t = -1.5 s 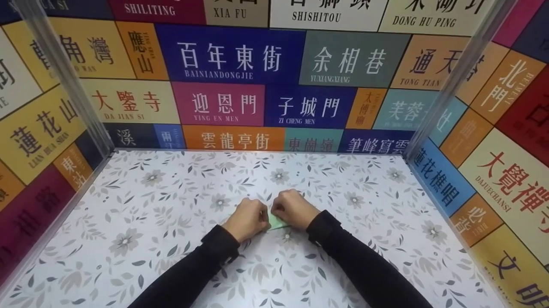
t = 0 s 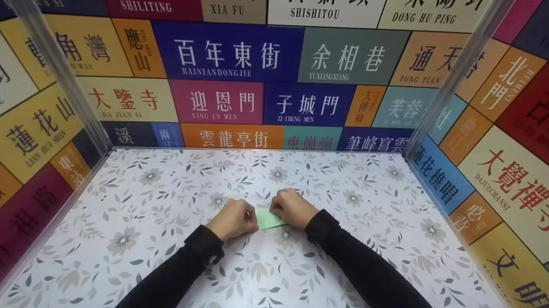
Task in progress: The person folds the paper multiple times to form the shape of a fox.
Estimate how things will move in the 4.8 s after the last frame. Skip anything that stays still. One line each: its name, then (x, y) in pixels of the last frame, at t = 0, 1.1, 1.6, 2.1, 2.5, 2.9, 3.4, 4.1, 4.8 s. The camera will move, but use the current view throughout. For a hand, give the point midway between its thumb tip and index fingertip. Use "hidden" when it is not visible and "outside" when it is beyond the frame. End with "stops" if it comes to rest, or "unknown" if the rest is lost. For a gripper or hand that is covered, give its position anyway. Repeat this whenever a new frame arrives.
right hand: (278, 207) (279, 207) (279, 207) (276, 216) (274, 220) (275, 221) (276, 221) (279, 221) (286, 220)

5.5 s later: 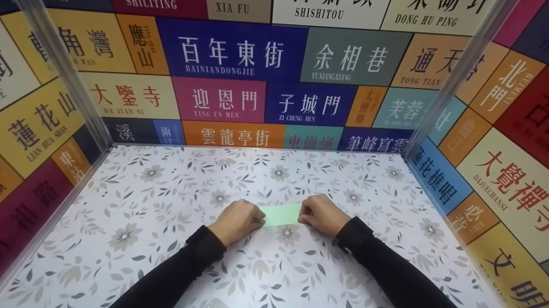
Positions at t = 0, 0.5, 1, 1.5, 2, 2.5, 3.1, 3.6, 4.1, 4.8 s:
right hand: (305, 215) (308, 214) (308, 214) (310, 212) (311, 203) (311, 202) (311, 203) (311, 204) stops

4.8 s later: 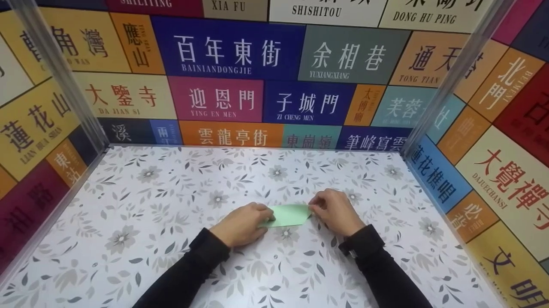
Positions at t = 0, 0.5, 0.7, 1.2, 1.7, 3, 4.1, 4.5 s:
light green origami paper: (281, 216) (282, 216) (281, 216) (278, 216) (279, 219) (279, 220) (281, 224) (285, 227)
right hand: (314, 203) (306, 207) (304, 210) (297, 219) (292, 226) (289, 231) (288, 233) (296, 218)

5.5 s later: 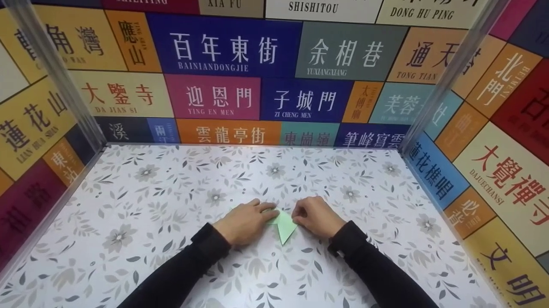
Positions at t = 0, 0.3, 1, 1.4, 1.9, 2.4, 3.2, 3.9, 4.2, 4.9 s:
right hand: (299, 215) (299, 215) (298, 211) (290, 204) (288, 202) (289, 205) (302, 215) (304, 217) (304, 216) (289, 208)

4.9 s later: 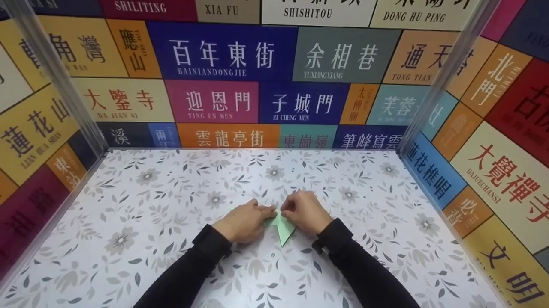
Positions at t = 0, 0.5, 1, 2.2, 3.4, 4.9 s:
light green origami paper: (281, 225) (279, 224) (274, 221) (267, 217) (275, 220) (276, 227)
left hand: (275, 214) (274, 214) (271, 211) (251, 205) (269, 217) (275, 226)

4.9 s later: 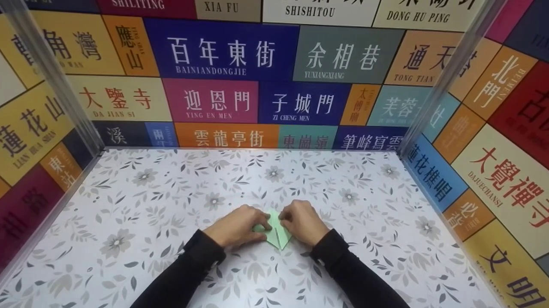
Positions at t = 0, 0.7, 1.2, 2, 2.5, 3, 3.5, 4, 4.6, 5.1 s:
left hand: (274, 229) (278, 228) (280, 230) (279, 230) (278, 227) (273, 207) (273, 202) (271, 204) (266, 211) (262, 215)

